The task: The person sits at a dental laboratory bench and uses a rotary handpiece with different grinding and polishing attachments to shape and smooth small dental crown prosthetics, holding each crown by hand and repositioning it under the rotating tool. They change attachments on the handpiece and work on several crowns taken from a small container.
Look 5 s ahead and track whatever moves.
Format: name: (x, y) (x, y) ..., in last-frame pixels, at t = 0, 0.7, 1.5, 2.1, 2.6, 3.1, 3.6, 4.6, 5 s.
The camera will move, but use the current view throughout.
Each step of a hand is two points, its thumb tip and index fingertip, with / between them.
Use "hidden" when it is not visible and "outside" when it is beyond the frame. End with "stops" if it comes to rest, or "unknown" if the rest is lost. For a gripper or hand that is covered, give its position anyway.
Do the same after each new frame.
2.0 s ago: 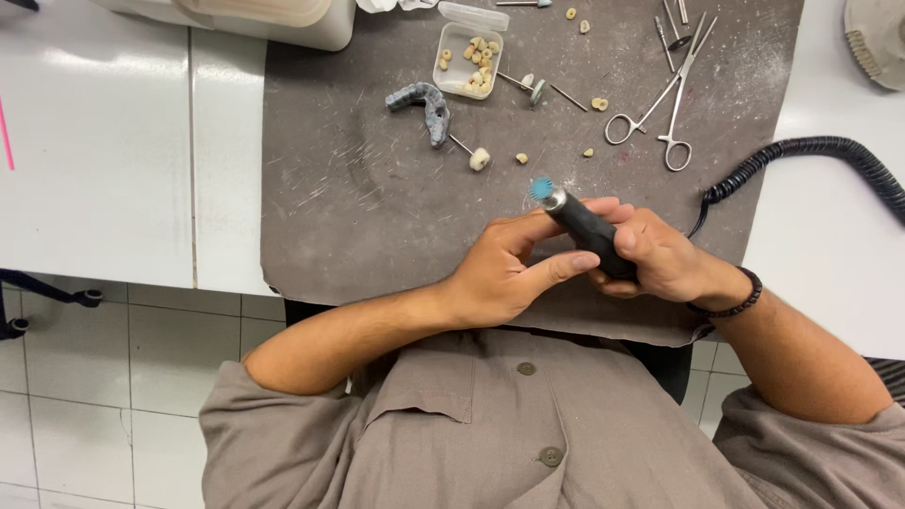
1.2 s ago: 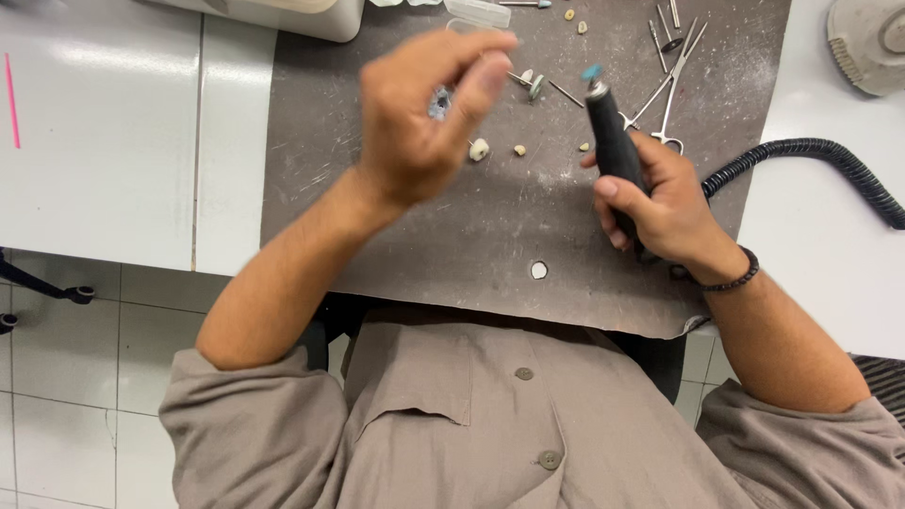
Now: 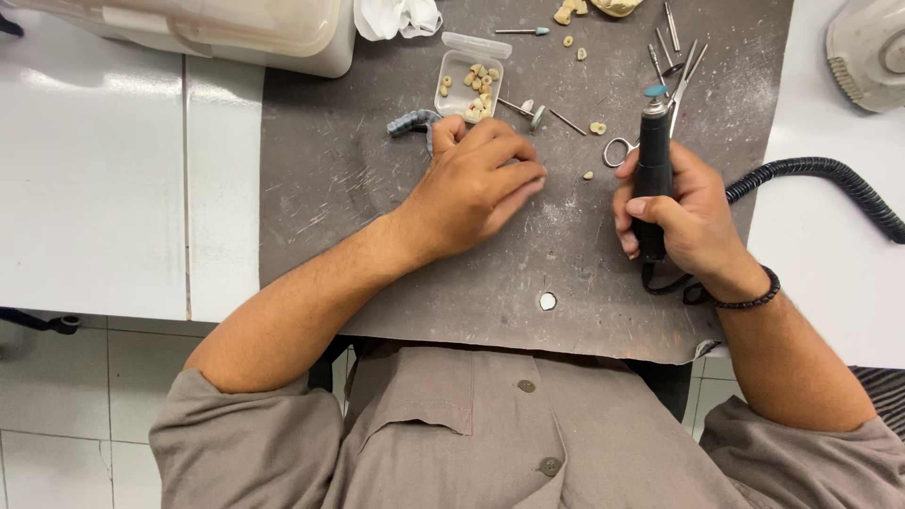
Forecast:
black rotary handpiece with blue disc: (652, 173) (635, 245) (606, 249) (605, 290) (621, 255) (640, 252) stops
small ivory dental crown: hidden (534, 214) (541, 233) (552, 271) (551, 257) (552, 278) stops
left hand: (532, 191)/(537, 181) (524, 230)/(529, 207) (527, 240)/(540, 231) (544, 277)/(567, 264) (540, 264)/(548, 238) (539, 294)/(547, 261) (535, 294)/(546, 265) (536, 293)/(549, 262) (541, 287)/(554, 259)
right hand: (634, 205)/(625, 181) (577, 243)/(603, 203) (559, 244)/(582, 216) (557, 292)/(566, 260) (574, 249)/(599, 226) (528, 309)/(608, 276) (531, 309)/(614, 280) (529, 306)/(614, 282) (534, 299)/(614, 275)

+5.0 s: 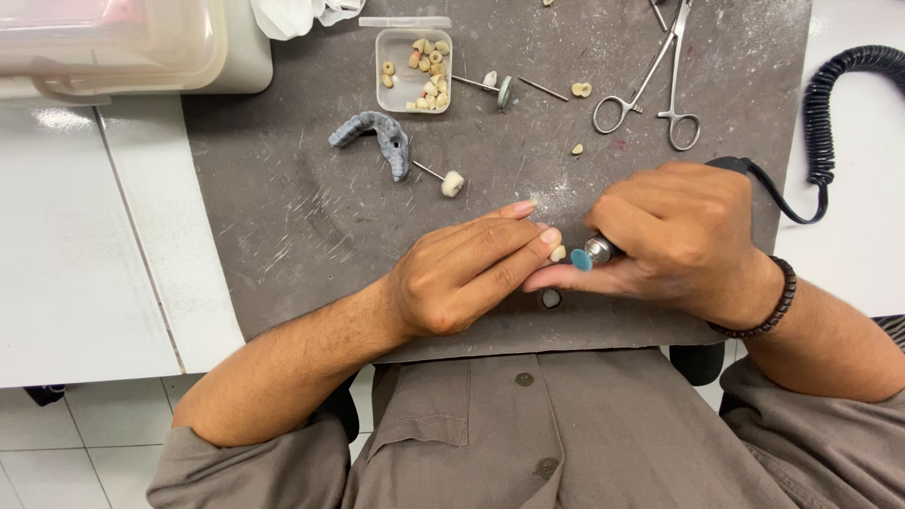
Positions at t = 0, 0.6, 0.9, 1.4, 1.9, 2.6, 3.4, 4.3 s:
black rotary handpiece with blue disc: (662, 211) (655, 228) (652, 227) (658, 215) (660, 205) (668, 188) (668, 193) (667, 197)
small ivory dental crown: (557, 253) (550, 241) (551, 237) (553, 249) (551, 237) (560, 252) (562, 256) (570, 277)
left hand: (539, 271)/(549, 239) (545, 254)/(548, 236) (541, 252)/(548, 228) (543, 262)/(552, 237) (541, 254)/(551, 229) (549, 264)/(556, 242) (548, 271)/(560, 247) (553, 286)/(570, 273)
right hand: (535, 281)/(624, 241) (566, 237)/(559, 221) (560, 238)/(559, 218) (564, 247)/(565, 224) (561, 243)/(579, 215) (539, 291)/(641, 233) (542, 284)/(638, 228) (553, 282)/(644, 244)

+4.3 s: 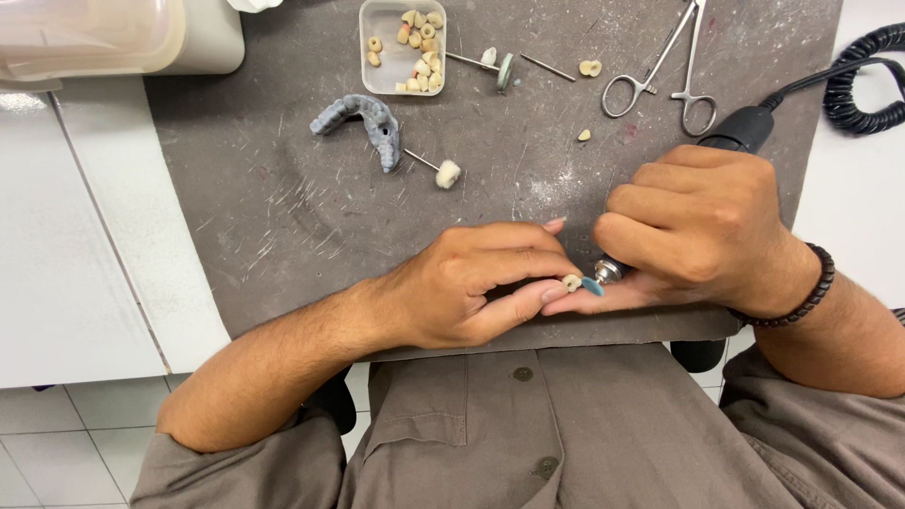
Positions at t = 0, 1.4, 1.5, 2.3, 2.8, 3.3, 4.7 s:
black rotary handpiece with blue disc: (679, 197) (668, 213) (669, 212) (669, 216) (670, 224) (670, 229) (688, 199)
small ivory dental crown: (571, 283) (560, 232) (560, 236) (546, 228) (559, 237) (559, 248) (571, 257)
left hand: (552, 293)/(570, 278) (544, 244)/(558, 221) (543, 247)/(554, 225) (544, 248)/(540, 216) (540, 247)/(550, 228) (544, 261)/(550, 241) (556, 278)/(556, 248)
right hand: (552, 287)/(652, 248) (565, 234)/(562, 217) (566, 235)/(563, 215) (558, 245)/(557, 212) (563, 247)/(576, 226) (567, 256)/(574, 231) (552, 279)/(655, 241)

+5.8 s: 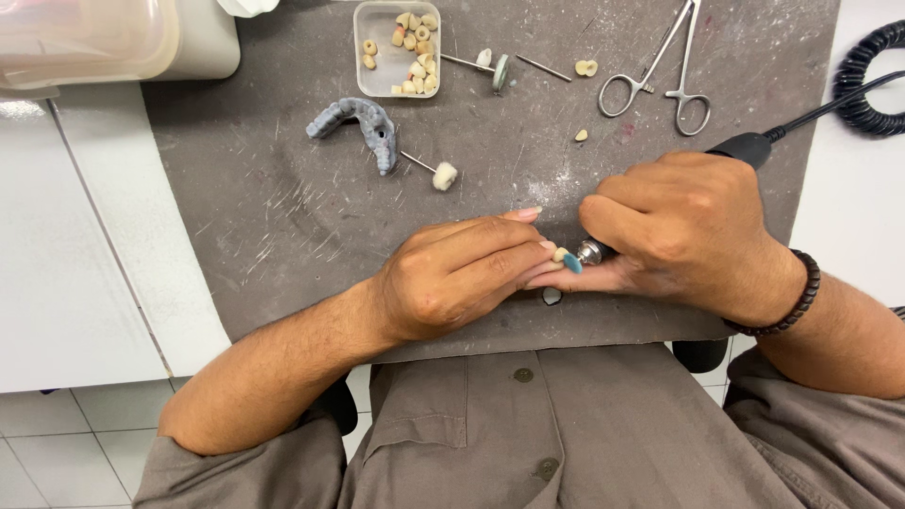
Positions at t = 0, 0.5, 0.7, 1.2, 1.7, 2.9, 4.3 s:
black rotary handpiece with blue disc: (670, 198) (670, 199) (671, 199) (682, 195) (681, 204) (670, 215) (681, 228)
right hand: (543, 280)/(635, 240) (538, 276)/(635, 238) (541, 278)/(636, 242) (544, 279)/(644, 235) (542, 284)/(645, 239) (537, 286)/(636, 252) (593, 265)/(568, 240)

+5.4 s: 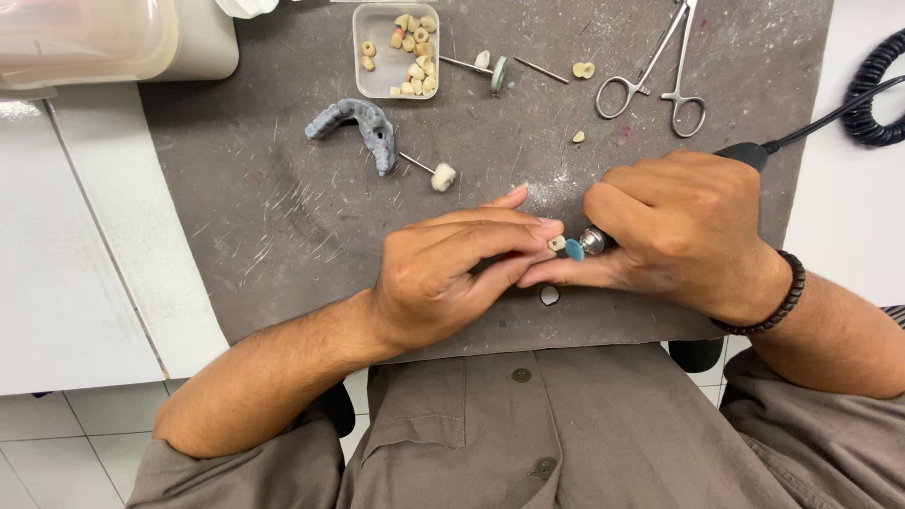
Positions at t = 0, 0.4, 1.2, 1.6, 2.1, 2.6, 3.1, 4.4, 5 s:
black rotary handpiece with blue disc: (670, 198) (668, 198) (667, 197) (666, 198) (666, 201) (662, 202) (666, 201) (659, 221) (659, 215)
small ivory dental crown: (557, 243) (558, 250) (557, 251) (559, 251) (560, 248) (558, 251) (557, 250) (544, 230) (556, 260)
left hand: (542, 257)/(541, 235) (549, 271)/(547, 247) (554, 275)/(550, 249) (552, 271)/(547, 249) (540, 260)/(539, 246) (541, 264)/(542, 251) (542, 264)/(542, 251) (535, 246)/(540, 217) (548, 270)/(548, 249)
right hand: (533, 274)/(635, 234) (539, 271)/(632, 232) (537, 269)/(628, 233) (538, 273)/(630, 234) (535, 284)/(628, 234) (531, 280)/(628, 236) (534, 277)/(629, 231) (568, 239)/(555, 223) (548, 277)/(582, 234)

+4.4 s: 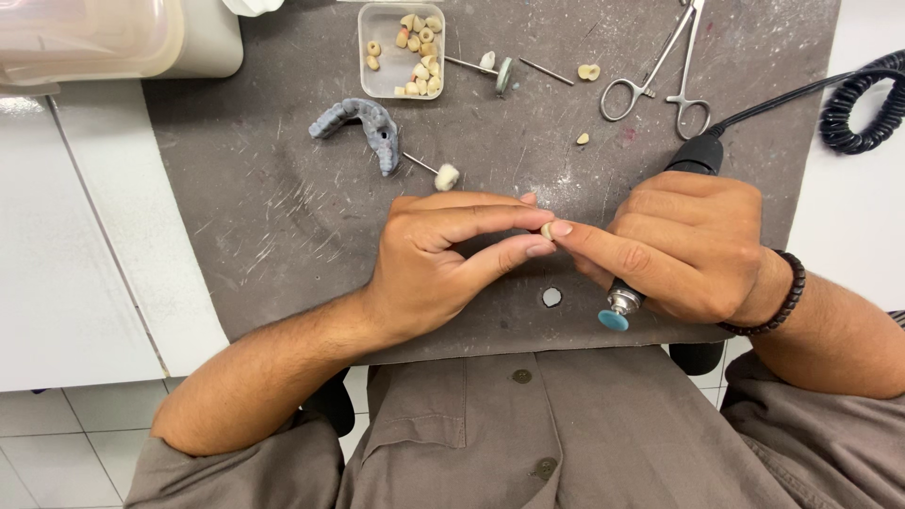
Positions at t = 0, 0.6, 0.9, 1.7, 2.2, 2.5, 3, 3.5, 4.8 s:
black rotary handpiece with blue disc: (662, 223) (662, 217) (664, 205) (679, 198) (670, 233) (665, 232) (667, 203) (666, 204) (669, 240)
small ivory dental crown: (547, 230) (558, 261) (562, 277) (561, 271) (559, 248) (552, 245) (563, 260) (563, 264) (562, 276)
left hand: (538, 246)/(543, 218) (551, 271)/(551, 249) (552, 288)/(556, 266) (551, 283)/(552, 258) (538, 255)/(552, 232) (545, 260)/(556, 233) (552, 282)/(566, 253) (547, 282)/(565, 258) (554, 287)/(562, 270)
right hand: (571, 240)/(559, 224) (550, 277)/(585, 235) (538, 299)/(639, 245) (540, 290)/(639, 236) (564, 258)/(576, 230) (561, 246)/(567, 230) (535, 301)/(631, 239) (536, 296)/(630, 245) (566, 291)/(561, 252)

